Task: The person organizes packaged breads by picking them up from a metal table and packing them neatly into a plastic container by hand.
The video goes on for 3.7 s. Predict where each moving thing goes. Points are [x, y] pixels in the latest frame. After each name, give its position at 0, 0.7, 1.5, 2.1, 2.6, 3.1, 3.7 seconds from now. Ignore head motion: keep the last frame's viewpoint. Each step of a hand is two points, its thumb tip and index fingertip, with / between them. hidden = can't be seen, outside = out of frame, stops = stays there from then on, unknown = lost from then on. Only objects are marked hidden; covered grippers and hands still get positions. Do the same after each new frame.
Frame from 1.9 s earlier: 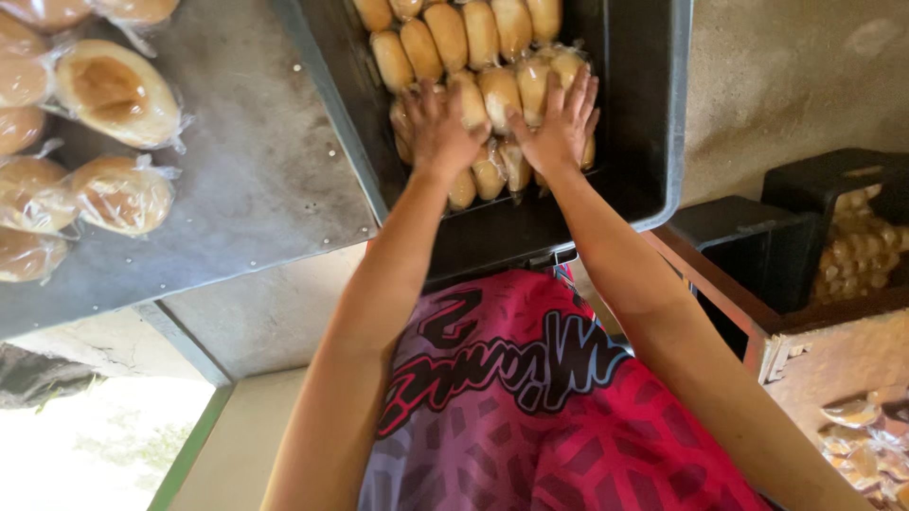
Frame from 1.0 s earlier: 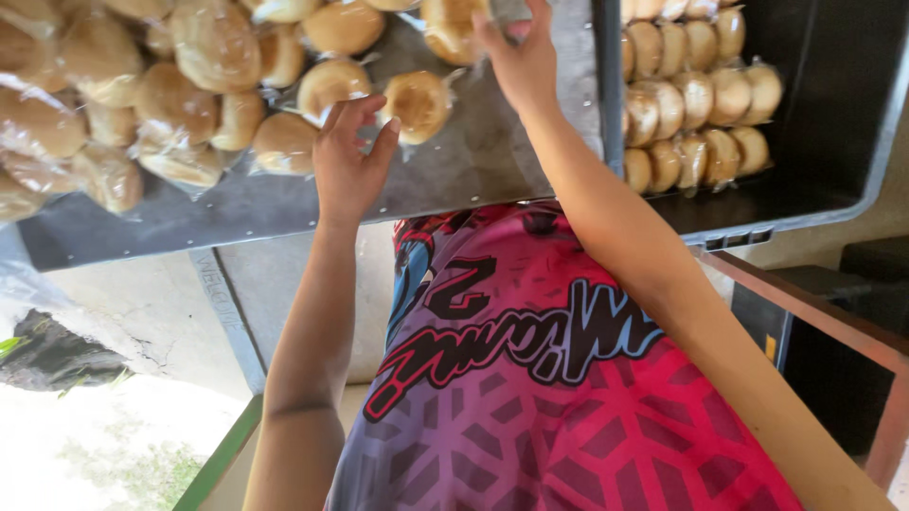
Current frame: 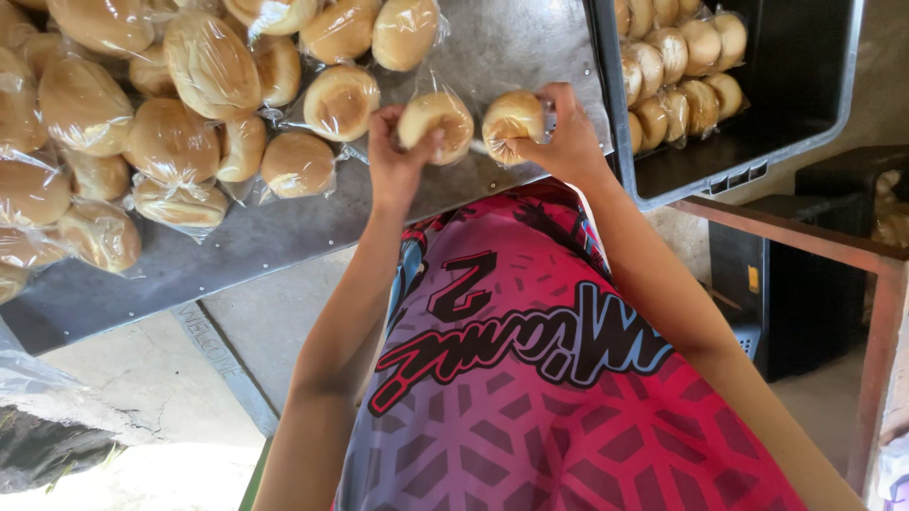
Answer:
wrapped bread bun: [513, 125] [536, 163] [500, 231] [741, 36] [663, 2] hidden hidden
wrapped bread bun: [435, 125] [442, 152] [543, 255] [689, 69] [620, 36] hidden hidden
wrapped bread bun: [341, 102] [341, 102] [358, 82] outside hidden hidden hidden
wrapped bread bun: [341, 28] [341, 28] [341, 28] [341, 28] [341, 28] [341, 28] [378, 83]
wrapped bread bun: [405, 31] [405, 31] [405, 31] [405, 31] [405, 31] [405, 31] [465, 83]
left hand: [440, 129]/[409, 107] [460, 160]/[422, 129] [377, 106]/[338, 44] outside [594, 24]/[578, 20] [662, 31]/outside [436, 94]/[416, 63]
right hand: [517, 141]/[541, 90] [538, 184]/[556, 124] [562, 259]/[510, 233] [729, 75]/[701, 59] [615, 61]/[637, 27] [615, 55]/[633, 7] [463, 89]/[499, 57]

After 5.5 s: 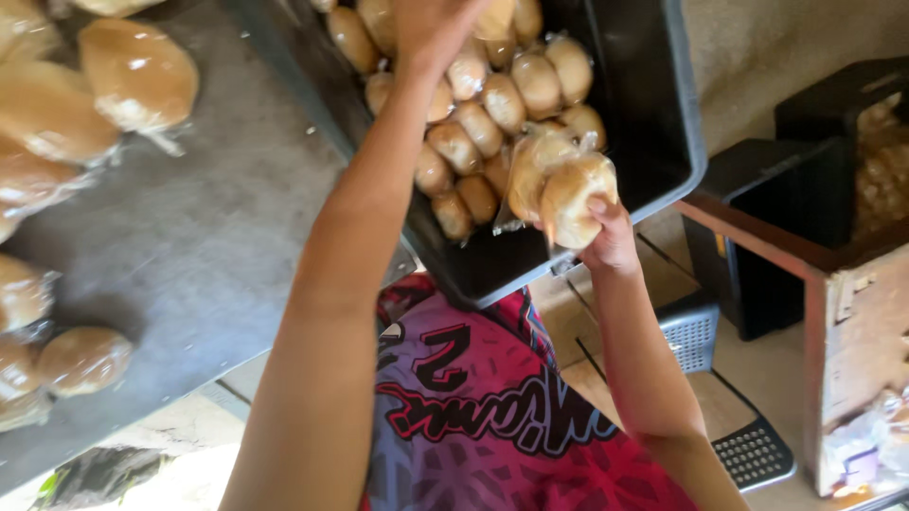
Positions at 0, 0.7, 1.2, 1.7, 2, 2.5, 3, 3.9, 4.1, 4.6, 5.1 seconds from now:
wrapped bread bun: [575, 199] [538, 33] [534, 25] hidden hidden hidden hidden hidden hidden hidden hidden
wrapped bread bun: [537, 173] [573, 2] [565, 5] [550, 40] [550, 40] [550, 40] [550, 40] [550, 40] [550, 40] [550, 40] hidden
wrapped bread bun: [82, 361] [82, 361] [82, 361] [82, 361] [110, 346] [200, 347] [212, 299] [197, 353] [198, 350] [348, 167] hidden
wrapped bread bun: outside outside outside outside outside outside [10, 325] [240, 340] [244, 340] [391, 185] hidden
wrapped bread bun: outside outside outside outside outside outside outside outside outside [180, 225] hidden
left hand: outside [528, 83]/[505, 40] [528, 188]/[511, 129] [209, 320]/[180, 312] [175, 320]/[117, 309] [135, 323]/[113, 311] [91, 289]/outside [55, 323]/outside [76, 311]/[7, 335] [263, 216]/[176, 150] [423, 25]/[413, 7]
right hand: [595, 206]/[578, 164] [530, 62]/[548, 14] [526, 45]/[558, 2] [365, 205]/[367, 183] [237, 342]/[222, 313] [234, 310]/[231, 277] [251, 287]/[249, 236] [288, 307]/[253, 280] [291, 314]/[259, 274] [413, 191]/[408, 134] unknown

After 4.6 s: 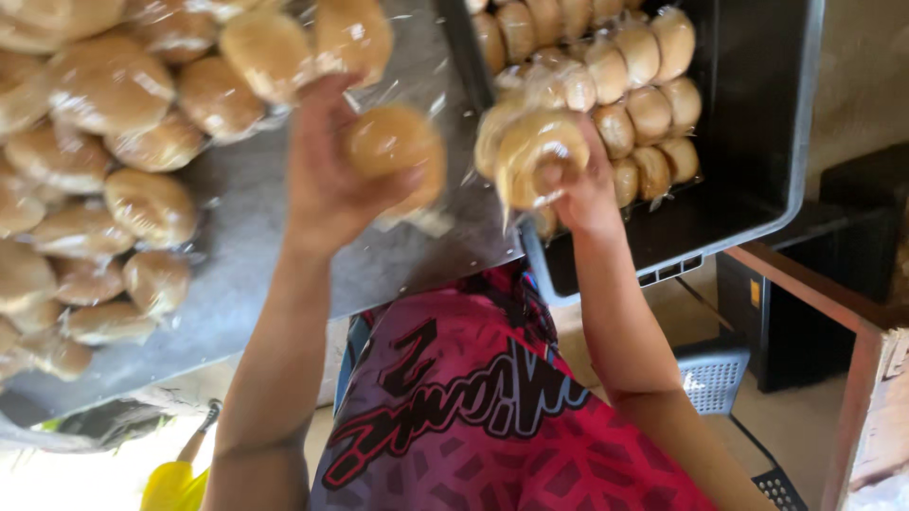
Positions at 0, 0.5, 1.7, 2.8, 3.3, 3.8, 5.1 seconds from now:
wrapped bread bun: [352, 35] [352, 35] [382, 60] [358, 266] [467, 231] [663, 112] [622, 11]
wrapped bread bun: [149, 206] [149, 206] [149, 206] [400, 245] [517, 244] [731, 118] outside
wrapped bread bun: [156, 281] [156, 281] [156, 281] [209, 233] [322, 202] [591, 16] hidden
left hand: [407, 174]/[347, 94] [527, 28]/[519, 11] [240, 237]/[213, 222] [231, 265]/[194, 213] [354, 219]/[309, 159] [593, 29]/[564, 0] unknown

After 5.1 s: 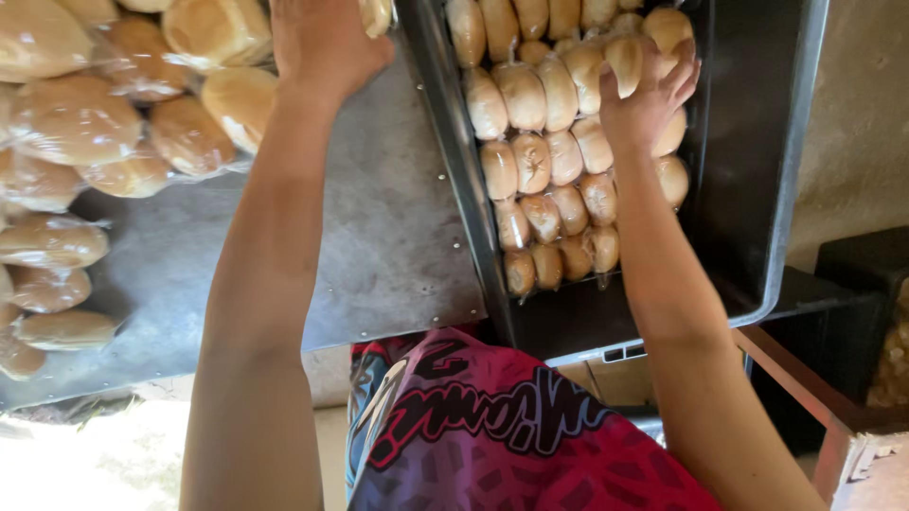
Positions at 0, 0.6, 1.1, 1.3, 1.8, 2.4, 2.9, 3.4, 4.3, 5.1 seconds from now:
wrapped bread bun: hidden [458, 255] [456, 255] [470, 284] [515, 294] [626, 35] hidden hidden hidden hidden
wrapped bread bun: [244, 106] [296, 113] [340, 270] [378, 295] [435, 286] [590, 51] [543, 31] hidden hidden hidden
wrapped bread bun: [71, 121] [71, 121] [71, 121] [71, 121] [130, 148] [506, 52] hidden hidden hidden hidden
wrapped bread bun: [190, 136] [190, 136] [190, 136] [190, 136] [190, 136] [190, 136] [190, 136] [246, 134] [344, 322] [376, 367]
wrapped bread bun: [125, 170] [125, 170] [125, 170] [125, 170] [125, 170] [125, 170] [125, 170] [125, 170] [162, 166] [406, 397]
right hand: [600, 74]/[633, 42] [463, 267]/[445, 238] [461, 270]/[424, 234] [495, 289]/[426, 255] [546, 287]/[493, 245] [570, 71]/[618, 39] [524, 67]/[552, 11] [526, 162]/[536, 144] [368, 305]/[369, 263] [441, 380]/[405, 335]

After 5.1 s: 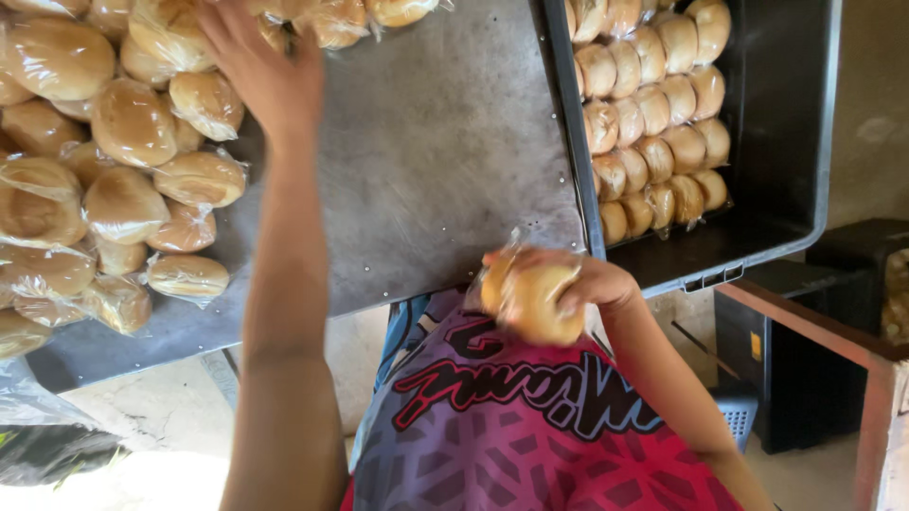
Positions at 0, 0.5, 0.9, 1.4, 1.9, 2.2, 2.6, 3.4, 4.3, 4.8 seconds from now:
wrapped bread bun: [504, 281] [539, 235] [573, 220] outside hidden hidden hidden hidden hidden hidden
wrapped bread bun: [544, 301] [577, 261] [620, 222] outside outside outside outside hidden hidden hidden
wrapped bread bun: outside outside outside outside outside outside outside outside [540, 276] [484, 287]
wrapped bread bun: hidden hidden hidden hidden hidden hidden hidden hidden [336, 167] [449, 265]
left hand: [331, 64]/[285, 34] outside outside [634, 28]/outside [630, 37]/outside [632, 11]/outside [616, 47]/outside unknown
right hand: [560, 298]/[509, 266] [590, 288]/[538, 249] [649, 212]/[597, 195] outside [652, 24]/outside [635, 5]/outside outside outside [558, 277]/[526, 246] [506, 301]/[476, 233]

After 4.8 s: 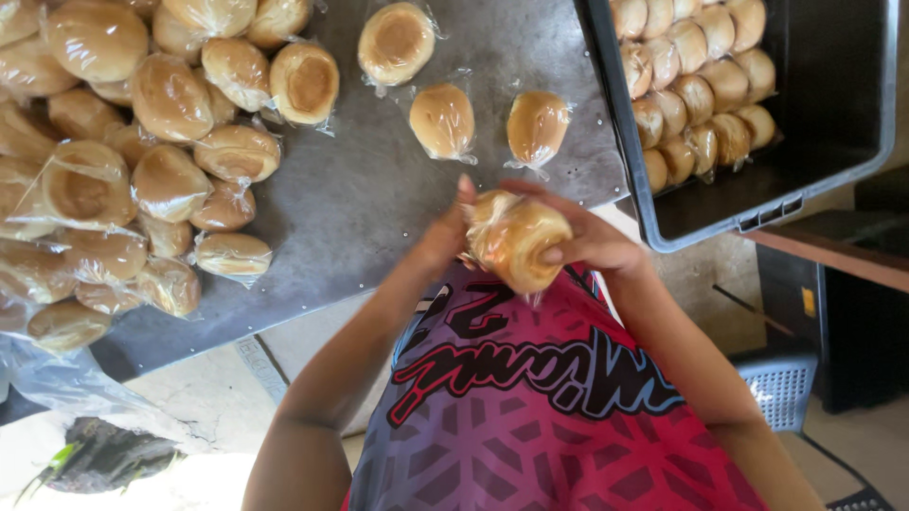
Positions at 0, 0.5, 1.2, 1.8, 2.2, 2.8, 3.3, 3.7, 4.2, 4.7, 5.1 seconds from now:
wrapped bread bun: [531, 244] [612, 214] [626, 140] hidden hidden hidden hidden hidden hidden hidden hidden
wrapped bread bun: [491, 227] [566, 209] [578, 141] outside outside hidden hidden hidden hidden hidden hidden
wrapped bread bun: [442, 121] [448, 108] [561, 95] outside outside hidden hidden hidden hidden hidden hidden
wrapped bread bun: [395, 43] [395, 43] [395, 43] [395, 43] [395, 43] [395, 43] [424, 98] [504, 178] [541, 151] [635, 80] outside
wrapped bread bun: [304, 82] [304, 82] [304, 82] [304, 82] [304, 82] [304, 82] [304, 82] [296, 85] [390, 98] outside outside
left hand: [462, 190]/[495, 207] [467, 121]/[410, 108] [534, 119]/[504, 94] outside outside outside [451, 114]/[424, 56] [354, 93]/[300, 59] [414, 96]/[370, 67] outside outside
right hand: [558, 253]/[520, 190] [642, 215]/[585, 178] [657, 139]/[614, 114] outside outside outside [510, 162]/[513, 111] [533, 183]/[507, 145] [563, 152]/[541, 122] [676, 66]/[638, 60] outside

